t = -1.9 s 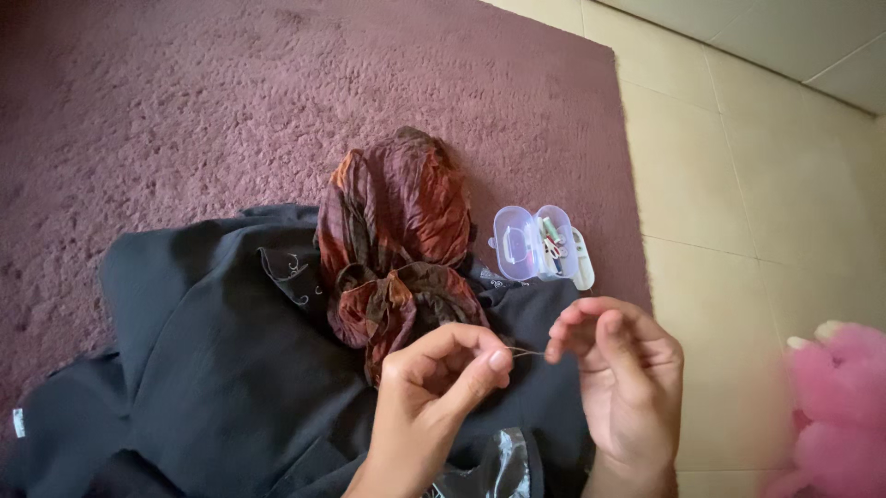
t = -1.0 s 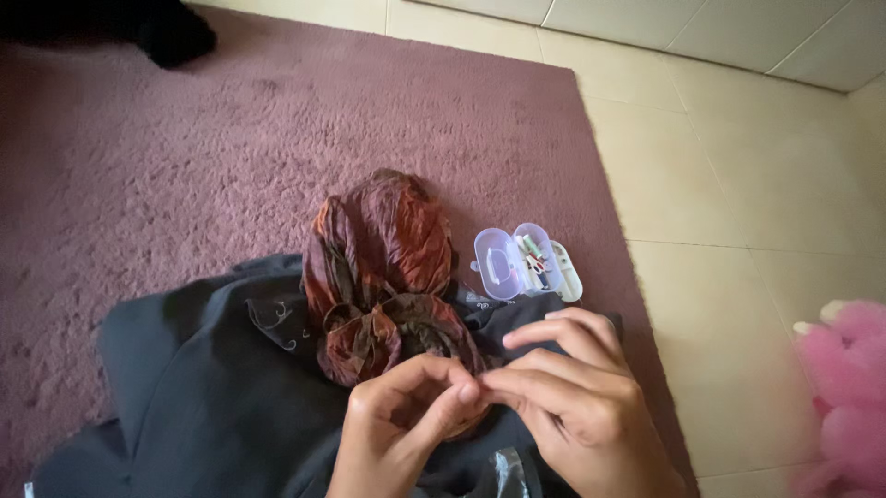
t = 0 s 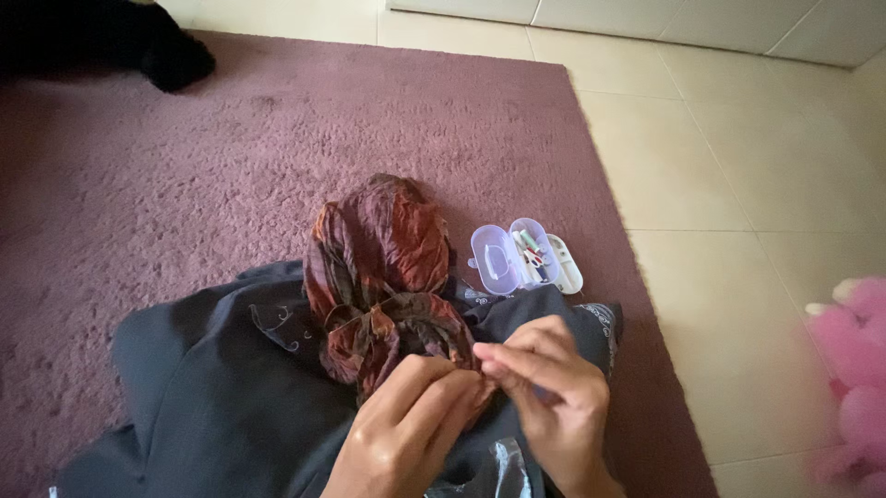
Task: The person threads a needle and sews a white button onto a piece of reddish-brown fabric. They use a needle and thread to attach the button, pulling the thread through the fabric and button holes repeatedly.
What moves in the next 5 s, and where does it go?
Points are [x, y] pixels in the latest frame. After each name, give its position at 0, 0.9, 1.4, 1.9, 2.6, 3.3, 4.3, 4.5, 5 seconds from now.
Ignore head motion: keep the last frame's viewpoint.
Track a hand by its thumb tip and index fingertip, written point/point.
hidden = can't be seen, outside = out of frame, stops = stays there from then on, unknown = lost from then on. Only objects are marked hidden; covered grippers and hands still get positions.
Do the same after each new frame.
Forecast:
needle with brown thread: [479, 368] [477, 378] [468, 371] [470, 386] [462, 386] [485, 398] hidden hidden hidden
left hand: [478, 397]/[470, 379] [467, 390]/[462, 376] [451, 374]/[449, 362] [455, 393]/[456, 393] [432, 388]/[434, 393] [457, 418]/[471, 396] [453, 364]/[469, 370] [444, 360]/[461, 363] [441, 376]/[453, 383]
right hand: [488, 367]/[487, 345] [482, 381]/[486, 372] [470, 373]/[484, 365] [474, 390]/[507, 390] [508, 388]/[535, 377] [494, 400]/[525, 384] [450, 413]/[446, 417] [438, 425]/[435, 427] [417, 442]/[420, 435]

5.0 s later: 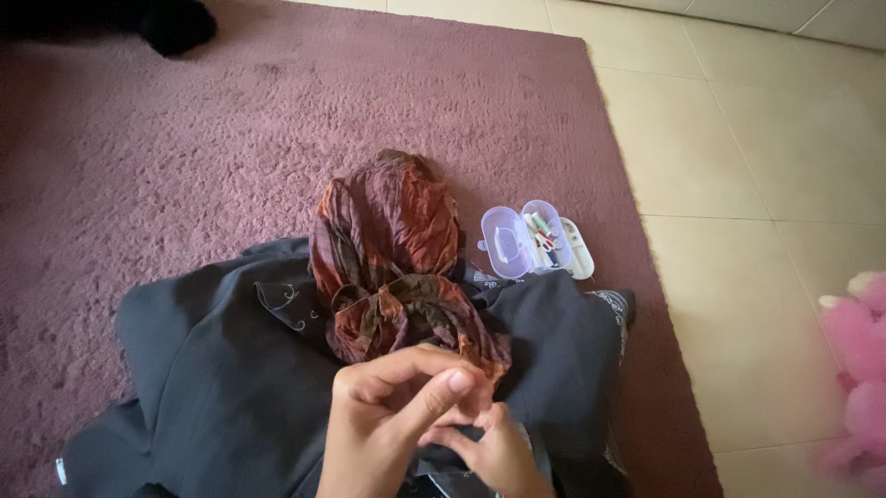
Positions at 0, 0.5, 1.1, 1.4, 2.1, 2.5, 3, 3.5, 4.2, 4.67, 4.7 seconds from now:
needle with brown thread: hidden [497, 413] [488, 400] [466, 385] [452, 344] [455, 311] [460, 310] [453, 315] [448, 323] [460, 326] [462, 325]
left hand: [459, 374]/[471, 382] [484, 427]/[492, 431] [459, 410]/[460, 410] [440, 391]/[439, 394] [437, 348]/[434, 341] [446, 324]/[443, 312] [451, 327]/[447, 311] [449, 329]/[444, 316] [436, 327]/[434, 311] [434, 327]/[428, 319] [431, 326]/[424, 320]
right hand: [428, 432]/[431, 426] [530, 446]/[514, 413] [514, 390]/[507, 393] [550, 354]/[534, 352] [470, 356]/[459, 354] [477, 322]/[461, 290] [479, 309]/[470, 290] [471, 318]/[471, 304] [459, 332]/[477, 320] [488, 333]/[509, 304] [493, 330]/[515, 304]

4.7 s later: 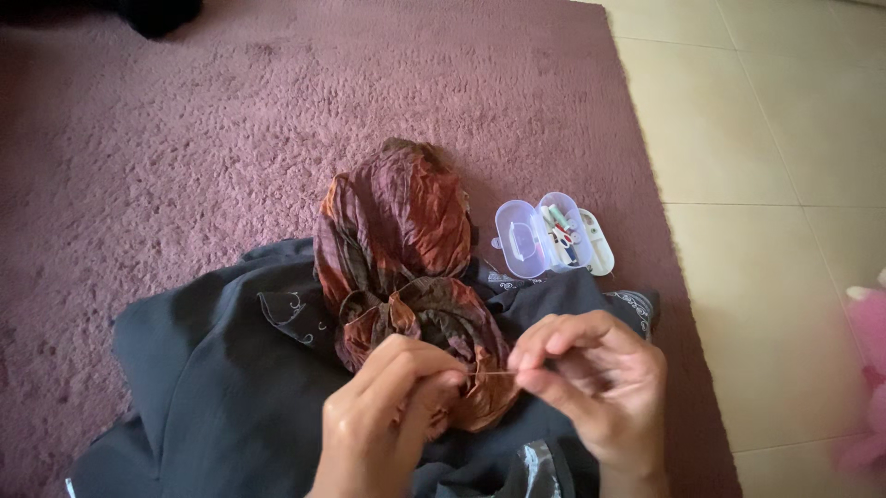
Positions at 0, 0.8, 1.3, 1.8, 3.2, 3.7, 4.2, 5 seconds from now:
needle with brown thread: [491, 372] [508, 382] [506, 400] [503, 402] stops
left hand: [457, 373]/[449, 367] [480, 402]/[487, 377] [494, 414]/[494, 399] [483, 404]/[486, 400] [481, 419]/[482, 410] [494, 424]/[498, 407] [493, 420]/[496, 405] [486, 416]/[488, 413]
right hand: [525, 376]/[550, 348] [522, 387]/[551, 370] [517, 394]/[551, 368] [514, 403]/[526, 378] [511, 414]/[513, 389] [514, 400]/[519, 394] [518, 397]/[519, 390] [536, 393]/[515, 378]

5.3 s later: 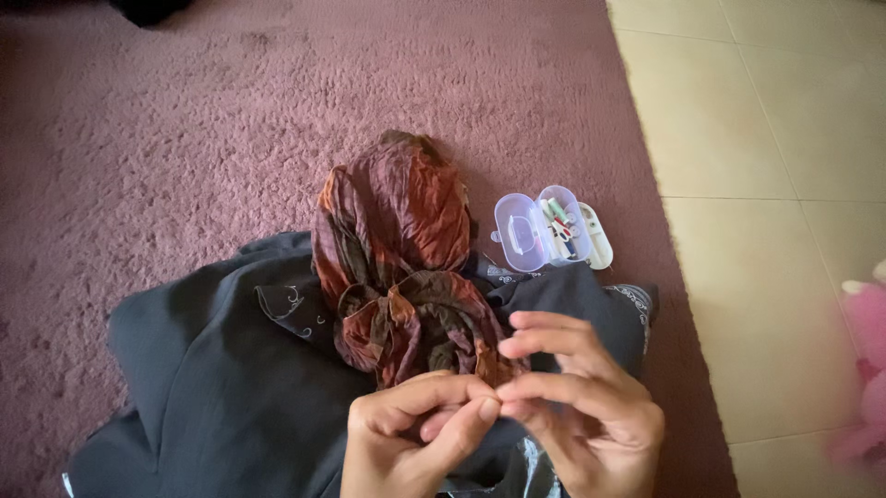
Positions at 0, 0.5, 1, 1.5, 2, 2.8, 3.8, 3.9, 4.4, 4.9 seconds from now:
needle with brown thread: [498, 400] [504, 383] [522, 339] [534, 317] [536, 322] [548, 387] [528, 395] stops
small white-handled scissors: [561, 228] [561, 228] [561, 228] [562, 229] [560, 228] [579, 430] [562, 447] [561, 446] [564, 447] [569, 451]
left hand: [491, 410]/[494, 403] [490, 391]/[501, 390] [502, 347]/[509, 347] [524, 325]/[526, 322] [525, 331]/[529, 334] [535, 399]/[540, 396] [518, 407]/[520, 406] stops
right hand: [501, 406]/[507, 385] [506, 381]/[512, 381] [535, 336]/[536, 331] [566, 230]/[562, 227] [569, 225]/[569, 225] [580, 472]/[544, 376] [561, 488]/[539, 408] [561, 488]/[542, 410] [572, 490]/[547, 424] [573, 487]/[553, 433]

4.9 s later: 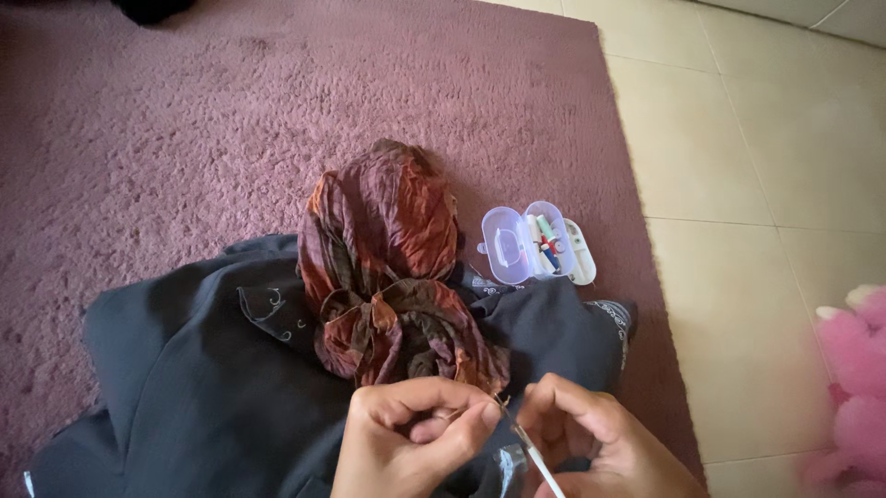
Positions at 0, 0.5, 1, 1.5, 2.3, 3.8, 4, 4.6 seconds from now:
needle with brown thread: [501, 401] [495, 400] hidden hidden hidden [445, 401] [462, 407] [496, 344]
small white-handled scissors: [534, 455] [539, 456] [585, 275] [586, 259] stops
left hand: [489, 416]/[489, 415] [487, 415]/[489, 414] [475, 370]/[483, 363] [455, 310]/[458, 299] [443, 330]/[463, 296] [363, 305]/[367, 281] [364, 309]/[368, 289] [390, 348]/[396, 331]
right hand: [537, 490]/[522, 439] [529, 484]/[530, 449] [577, 283]/[585, 272] [585, 261]/[591, 261] [599, 236]/[599, 228] [491, 429]/[487, 429] [530, 449]/[527, 453] [586, 365]/[591, 343]

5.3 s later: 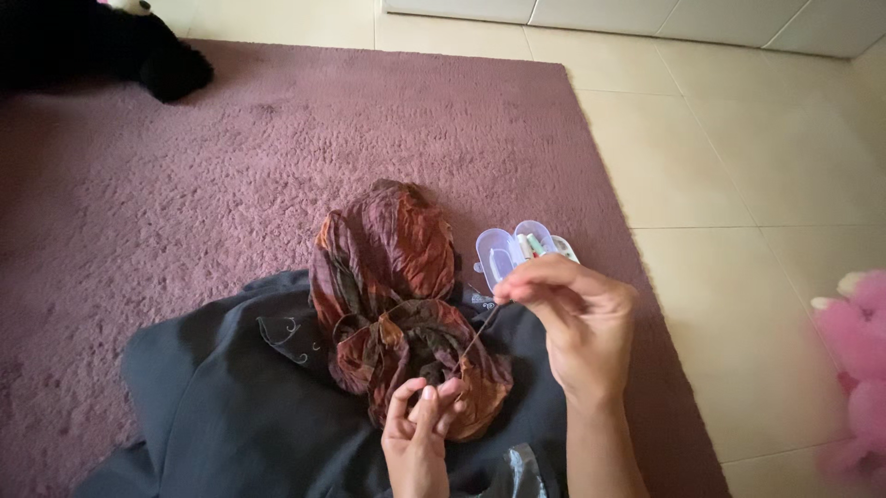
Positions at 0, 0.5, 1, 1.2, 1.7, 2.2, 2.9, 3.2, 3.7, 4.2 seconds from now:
needle with brown thread: [479, 332] [468, 312] hidden hidden hidden hidden hidden hidden hidden hidden
left hand: [426, 391]/[425, 381] [393, 413]/[387, 396] [385, 396]/[374, 377] [387, 386]/[361, 360] [399, 360]/[398, 350] [410, 392]/[412, 342] [381, 352]/[390, 327] [387, 378]/[380, 344] [408, 396]/[407, 358] [408, 386]/[408, 364]
right hand: [515, 282]/[514, 281] [499, 296]/[492, 297] [480, 307]/[469, 298] [471, 327]/[462, 326] [408, 409]/[423, 370] [477, 382]/[465, 367] [461, 439]/[461, 405] [448, 453]/[444, 406] [439, 386]/[437, 377] [447, 367]/[450, 371]

